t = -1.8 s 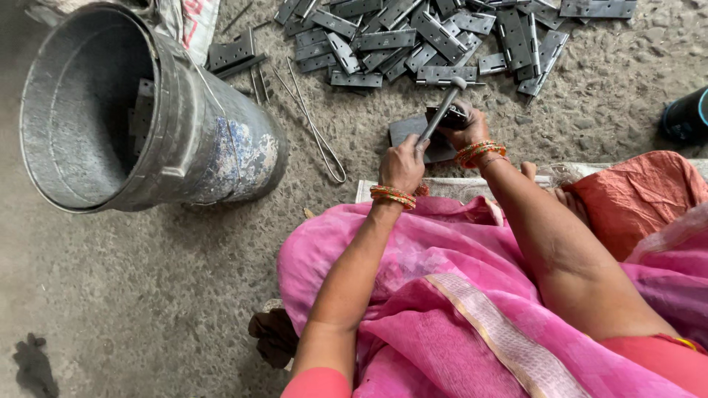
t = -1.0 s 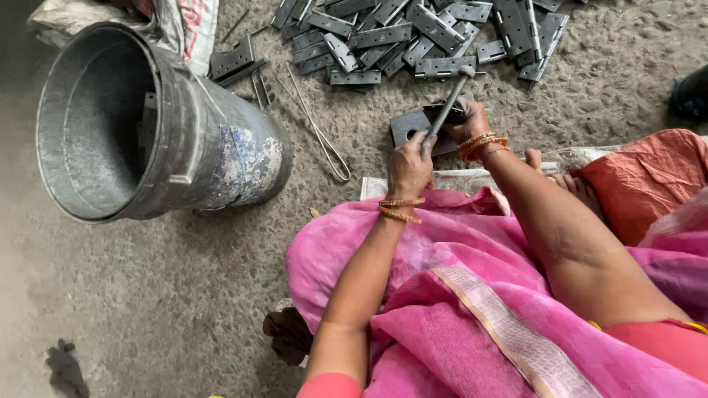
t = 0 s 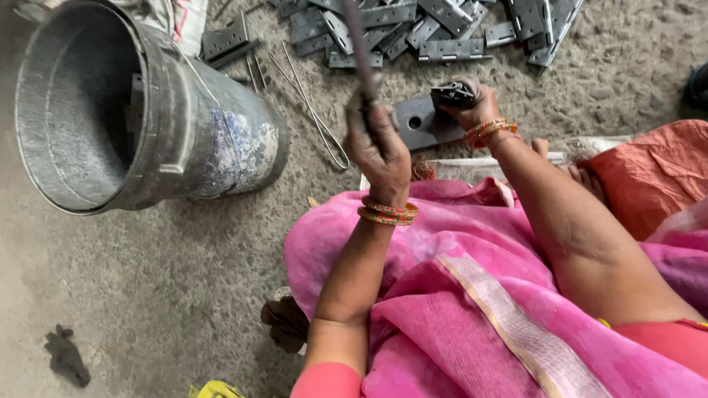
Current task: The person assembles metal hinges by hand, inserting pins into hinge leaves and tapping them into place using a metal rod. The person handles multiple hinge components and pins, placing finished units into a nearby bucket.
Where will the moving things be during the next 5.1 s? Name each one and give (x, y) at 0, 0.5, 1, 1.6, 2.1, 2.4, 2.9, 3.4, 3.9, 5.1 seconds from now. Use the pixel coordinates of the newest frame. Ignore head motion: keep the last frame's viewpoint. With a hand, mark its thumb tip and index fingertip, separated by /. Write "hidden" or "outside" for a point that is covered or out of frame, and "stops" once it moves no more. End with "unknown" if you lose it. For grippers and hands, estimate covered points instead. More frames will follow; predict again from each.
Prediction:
metal rod with bolt head: (360, 53) (456, 91) (434, 67) (378, 71) (404, 72) (443, 91) (443, 72) (438, 65) (431, 66) (448, 76)
stack of folded metal hinges: (455, 96) (459, 96) (457, 94) (457, 94) (458, 92) (462, 89) stops
left hand: (381, 111)/(378, 92) (435, 121)/(430, 116) (418, 118)/(409, 103) (397, 113)/(390, 98) (396, 118)/(395, 112) (422, 122)/(418, 117) (421, 126)/(415, 113) (417, 124)/(410, 112) (414, 122)/(407, 111) (420, 121)/(413, 111)

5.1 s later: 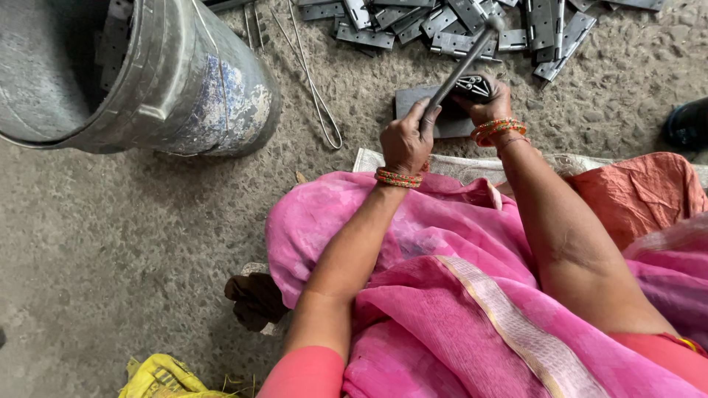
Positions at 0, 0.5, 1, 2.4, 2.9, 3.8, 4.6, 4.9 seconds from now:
metal rod with bolt head: (460, 71) (425, 74) (360, 108) (382, 102) stops
stack of folded metal hinges: (470, 88) (474, 90) (482, 87) outside (115, 54) stops
steel hinge with pin: (462, 46) (462, 46) (462, 46) (462, 46) (462, 46) (457, 48) (456, 55) (439, 88)
left hand: (439, 106)/(431, 96) (408, 99)/(404, 106) (355, 128)/(357, 131) (415, 98)/(420, 93) (400, 92)/(403, 85) (395, 62)/(399, 57) (424, 77)/(409, 75) (433, 92)/(437, 95)
right hand: (446, 91)/(455, 70) (447, 96)/(460, 78) (447, 102)/(458, 81) outside outside (429, 52)/(438, 20) (442, 27)/(439, 21) (436, 65)/(436, 53)

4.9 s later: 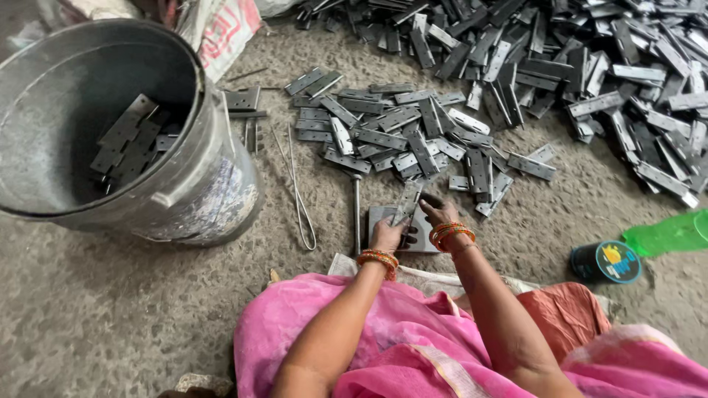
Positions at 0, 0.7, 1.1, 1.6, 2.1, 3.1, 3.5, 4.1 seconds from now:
steel hinge with pin: (407, 210) (395, 212) (429, 223) (424, 220) (414, 225) (414, 222) (417, 226) (416, 229)
folded steel hinge: (477, 171) (477, 171) (477, 171) (477, 171) (477, 171) (473, 163) (465, 165) (457, 173)
left hand: (409, 214)/(412, 217) (397, 227)/(392, 219) (427, 233)/(418, 230) (422, 217)/(421, 217) (413, 230)/(400, 222) (421, 214)/(417, 213) (420, 212)/(415, 211) (412, 207)/(409, 208)
right hand: (415, 196)/(414, 186) (428, 211)/(424, 208) (425, 212)/(426, 221) (433, 210)/(430, 208) (427, 217)/(431, 207) (457, 171)/(476, 161) (450, 177)/(466, 167) (441, 188)/(451, 174)

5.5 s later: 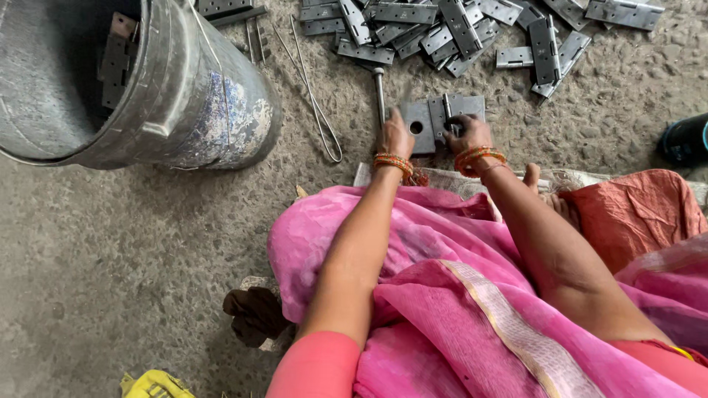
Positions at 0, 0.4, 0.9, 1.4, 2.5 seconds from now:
folded steel hinge: (395, 108) (401, 78) (401, 89) (395, 106) (467, 85)
left hand: (400, 114)/(390, 92) (402, 105)/(392, 90) (401, 112)/(386, 91) (400, 121)/(391, 110) (450, 111)/(446, 109)
right hand: (443, 129)/(446, 114) (449, 127)/(446, 113) (450, 128)/(447, 116) (451, 125)/(449, 116) (463, 87)/(463, 79)

